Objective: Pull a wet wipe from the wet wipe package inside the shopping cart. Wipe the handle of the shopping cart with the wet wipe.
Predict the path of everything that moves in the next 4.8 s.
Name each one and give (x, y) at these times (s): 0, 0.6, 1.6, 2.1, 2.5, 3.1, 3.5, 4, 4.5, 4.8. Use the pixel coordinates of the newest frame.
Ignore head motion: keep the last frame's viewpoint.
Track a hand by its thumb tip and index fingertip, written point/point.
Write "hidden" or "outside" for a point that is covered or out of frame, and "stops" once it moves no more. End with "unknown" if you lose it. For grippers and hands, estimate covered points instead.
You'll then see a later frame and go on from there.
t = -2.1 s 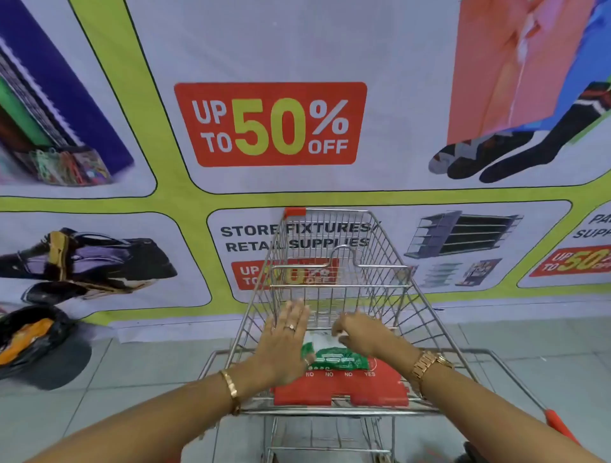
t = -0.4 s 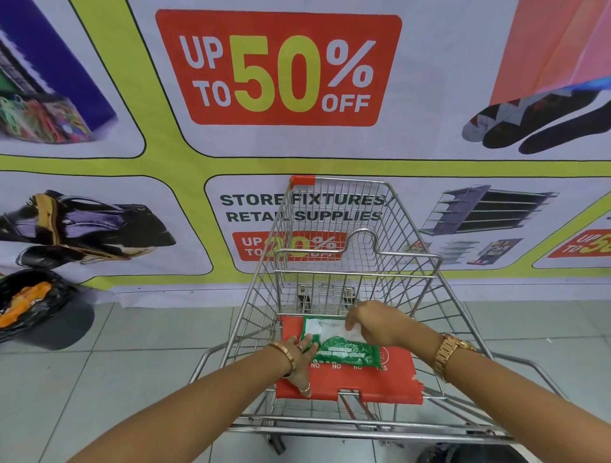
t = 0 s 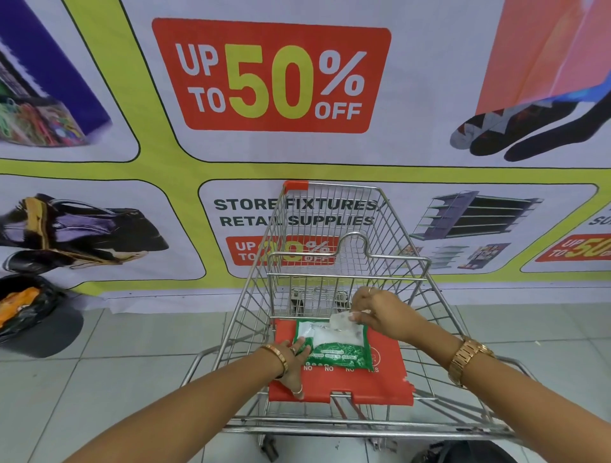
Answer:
white wet wipe: (342, 322) (353, 303) (367, 284) (362, 295) (383, 304) (364, 302) (372, 297) outside outside outside
left hand: (305, 395)/(311, 344) (332, 327)/(333, 300) (346, 274)/(323, 288) (332, 295)/(327, 303) (329, 271)/(328, 274) (350, 272)/(344, 268) (280, 270)/(293, 268) (263, 460)/outside outside outside
right hand: (351, 315)/(353, 316) (379, 287)/(367, 284) (401, 287)/(401, 283) (396, 286)/(400, 278) (387, 288)/(390, 276) (381, 299)/(388, 287) (443, 293)/(449, 289) outside outside outside

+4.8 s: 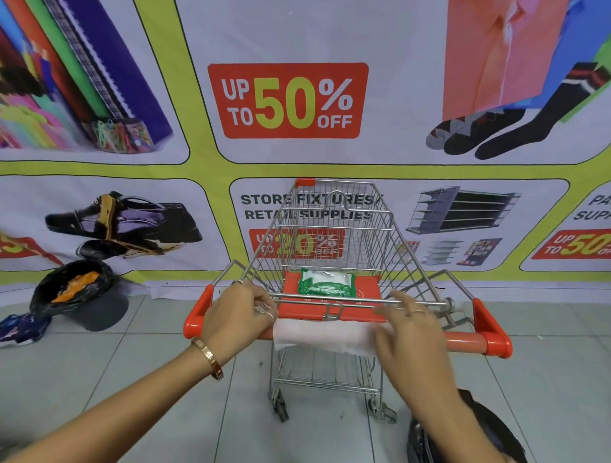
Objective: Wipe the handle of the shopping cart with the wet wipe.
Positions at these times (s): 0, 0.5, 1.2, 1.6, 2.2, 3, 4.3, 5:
white wet wipe: (327, 336) (338, 335) (296, 334) (334, 334) (323, 334) (317, 328) (380, 334) (398, 335)
left hand: (273, 303)/(274, 300) (235, 281)/(223, 274) (228, 274)/(217, 268) (229, 276)/(219, 267) (230, 279)/(220, 267) (229, 279)/(216, 261) (231, 279)/(212, 251) (270, 283)/(244, 254)
right hand: (374, 332)/(374, 321) (283, 327)/(300, 342) (239, 323)/(259, 330) (275, 317)/(286, 316) (263, 321)/(267, 311) (279, 315)/(285, 335) (333, 325)/(336, 333) (342, 317)/(341, 313)

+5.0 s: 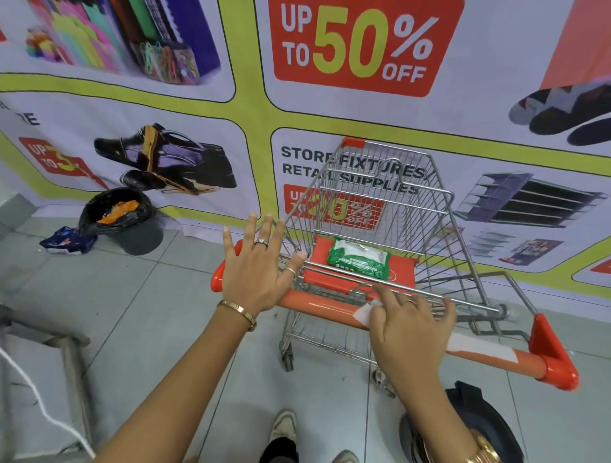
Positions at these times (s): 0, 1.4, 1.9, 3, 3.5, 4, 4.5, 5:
white wet wipe: (437, 336) (409, 332) (402, 331) (419, 334) (431, 337) (435, 336) (479, 345) (497, 351)
left hand: (306, 253)/(281, 214) (307, 257)/(284, 218) (309, 258)/(284, 220) (358, 267)/(335, 233) (354, 267)/(331, 232) (359, 270)/(335, 234) stops
right hand: (378, 304)/(375, 297) (362, 301)/(352, 285) (343, 298)/(350, 282) (390, 307)/(390, 286) (395, 312)/(418, 266) (396, 309)/(432, 262) (441, 316)/(454, 279) (444, 323)/(463, 280)

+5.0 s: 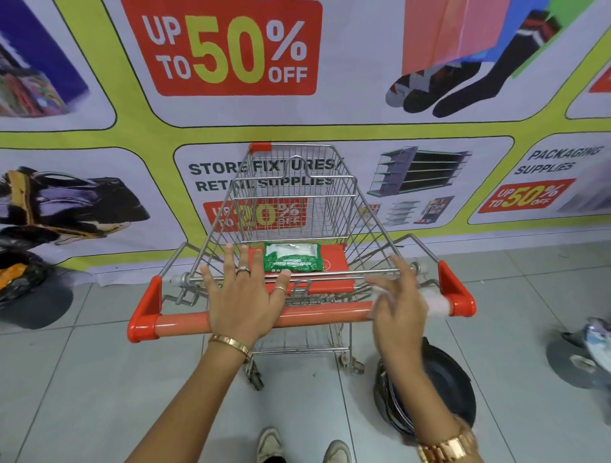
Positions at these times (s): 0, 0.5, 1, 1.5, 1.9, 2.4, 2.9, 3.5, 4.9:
white wet wipe: (412, 303) (427, 307) (433, 305) (416, 307) (392, 304) (391, 304) (416, 305) (401, 307) (374, 310)
left hand: (287, 272)/(258, 243) (294, 277)/(265, 246) (288, 275)/(261, 246) (287, 273)/(258, 245) (286, 274)/(258, 247) (284, 274)/(256, 247) (286, 274)/(257, 246) (287, 274)/(257, 246) (274, 272)/(245, 247)
right hand: (369, 294)/(373, 251) (399, 300)/(405, 258) (393, 295)/(398, 242) (375, 296)/(386, 245) (358, 298)/(369, 248) (361, 299)/(386, 245) (393, 304)/(396, 303) (383, 313)/(382, 303) (354, 316)/(353, 305)

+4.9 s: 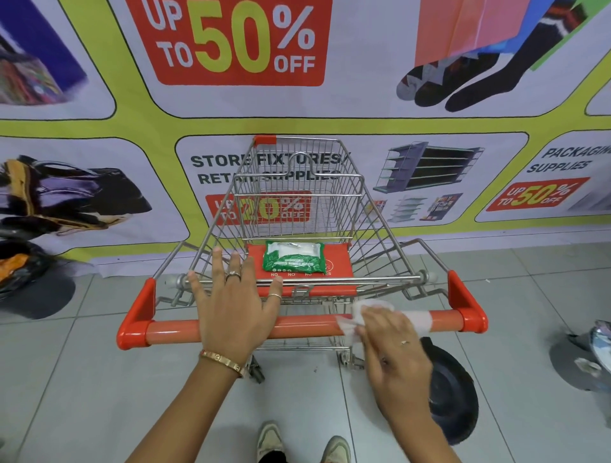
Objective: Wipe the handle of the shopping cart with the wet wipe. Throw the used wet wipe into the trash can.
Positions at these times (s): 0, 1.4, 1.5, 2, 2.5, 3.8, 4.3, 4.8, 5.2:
white wet wipe: (384, 321) (345, 325) (337, 327) (333, 328) (409, 314) (401, 202) (551, 179) outside outside
left hand: (279, 279)/(248, 249) (288, 280)/(260, 249) (285, 276)/(258, 248) (285, 276)/(259, 250) (288, 279)/(262, 243) (364, 236)/(373, 225) (482, 165)/(480, 182) outside outside
right hand: (363, 327)/(361, 315) (318, 325)/(306, 318) (311, 326)/(306, 315) (324, 327)/(318, 311) (374, 302)/(371, 324) (493, 158)/(414, 144) outside outside outside

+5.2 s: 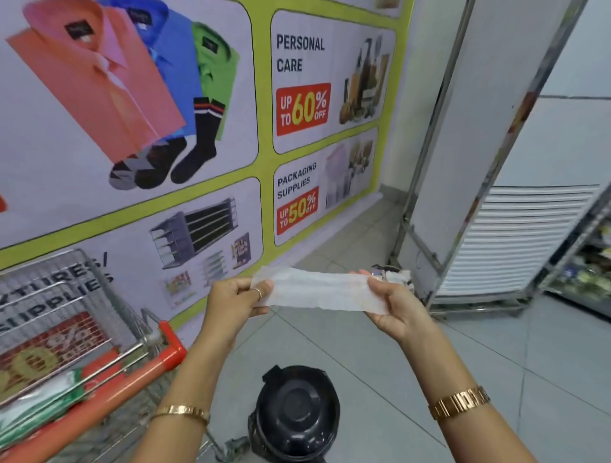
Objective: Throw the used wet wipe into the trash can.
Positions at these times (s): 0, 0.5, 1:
white wet wipe: (320, 290) (321, 320) (303, 379)
left hand: (269, 281)/(276, 287) (286, 324)/(285, 325) (280, 391)/(276, 392)
right hand: (365, 284)/(355, 274) (352, 312)/(354, 313) (330, 367)/(331, 364)

